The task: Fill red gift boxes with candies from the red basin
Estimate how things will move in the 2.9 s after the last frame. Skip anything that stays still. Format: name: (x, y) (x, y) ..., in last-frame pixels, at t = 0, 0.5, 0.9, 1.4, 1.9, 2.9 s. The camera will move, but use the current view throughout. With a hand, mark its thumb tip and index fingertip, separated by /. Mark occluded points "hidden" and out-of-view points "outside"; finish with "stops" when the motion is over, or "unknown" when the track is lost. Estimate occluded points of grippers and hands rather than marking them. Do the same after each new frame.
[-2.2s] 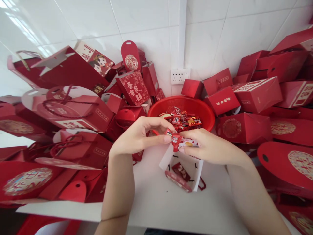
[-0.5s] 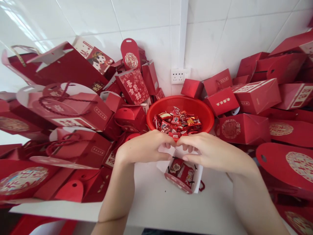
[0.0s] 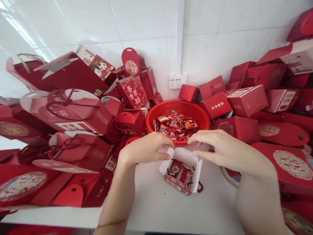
small red gift box with rounded flaps and white interior: (181, 172) (181, 175) (182, 179) (188, 180) stops
left hand: (168, 155)/(174, 152) (171, 162)/(176, 155) (174, 168)/(178, 160) (183, 193)/(182, 158) (185, 191)/(183, 175) (184, 180)/(182, 178)
right hand: (190, 150)/(188, 150) (195, 169)/(188, 157) (195, 170)/(188, 150) (192, 166)/(190, 145) (191, 166)/(187, 152) (192, 167)/(184, 155)

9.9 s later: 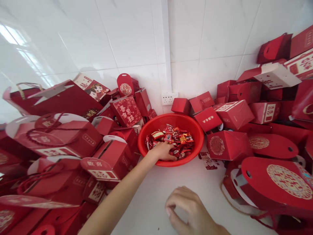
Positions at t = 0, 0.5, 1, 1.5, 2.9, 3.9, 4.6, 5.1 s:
right hand: (169, 209)/(169, 218) (176, 141)/(174, 143) (175, 152)/(174, 148) (173, 154)/(173, 149) (178, 136)/(179, 135) (175, 137)/(175, 139) (175, 137)/(177, 134) (177, 136)/(178, 135)

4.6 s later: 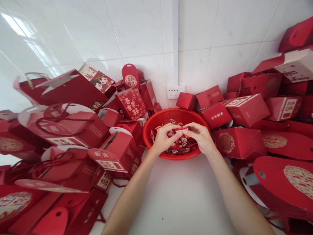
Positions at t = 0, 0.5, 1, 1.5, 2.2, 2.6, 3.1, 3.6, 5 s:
red candy packet with white label: (180, 131) (178, 131) (178, 132) (178, 131) (178, 123) (176, 125) (178, 127) (177, 129) (180, 129)
left hand: (183, 132)/(183, 128) (183, 132)/(184, 129) (183, 132)/(183, 129) (183, 132)/(182, 130) (180, 125)/(181, 124) (179, 128)/(180, 126) (179, 130)/(181, 131) (178, 132)/(179, 135) (180, 127)/(175, 142)
right hand: (182, 131)/(183, 128) (184, 130)/(185, 129) (184, 130)/(185, 130) (181, 128)/(183, 129) (181, 125)/(182, 130) (183, 124)/(183, 133) (183, 127)/(188, 137) (182, 129)/(186, 138) (180, 126)/(186, 141)

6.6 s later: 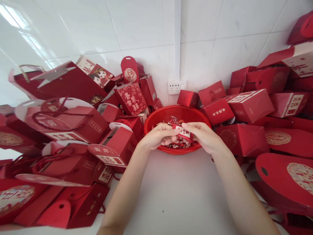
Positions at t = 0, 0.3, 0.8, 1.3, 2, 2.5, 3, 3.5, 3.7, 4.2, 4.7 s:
red candy packet with white label: (183, 133) (184, 134) (184, 134) (183, 134) (182, 132) (187, 126) (189, 124) (188, 125) (189, 124) (192, 123) (191, 123)
left hand: (182, 130)/(174, 142) (183, 131)/(175, 142) (183, 133)/(175, 143) (183, 132)/(175, 142) (173, 128)/(173, 134) (164, 133)/(172, 130) (171, 142)/(171, 136) (176, 144)/(176, 137) (176, 141)/(175, 136) (173, 128)/(175, 121) (175, 126)/(175, 120)
right hand: (180, 123)/(182, 136) (179, 126)/(183, 135) (179, 127)/(183, 135) (178, 128)/(181, 134) (178, 127)/(179, 133) (184, 120)/(184, 125) (187, 118)/(188, 123) (186, 119)/(187, 124) (186, 119)/(187, 124) (189, 117)/(191, 120) (189, 119)/(190, 121)

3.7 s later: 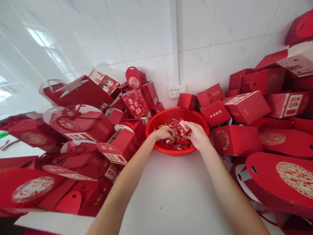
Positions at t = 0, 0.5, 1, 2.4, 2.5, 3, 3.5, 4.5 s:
left hand: (175, 142)/(174, 137) (172, 130)/(174, 123) (173, 128)/(173, 122) (171, 132)/(178, 125) (168, 129)/(175, 123) (167, 134)/(166, 127) (173, 124)/(174, 125) (170, 140)/(172, 132)

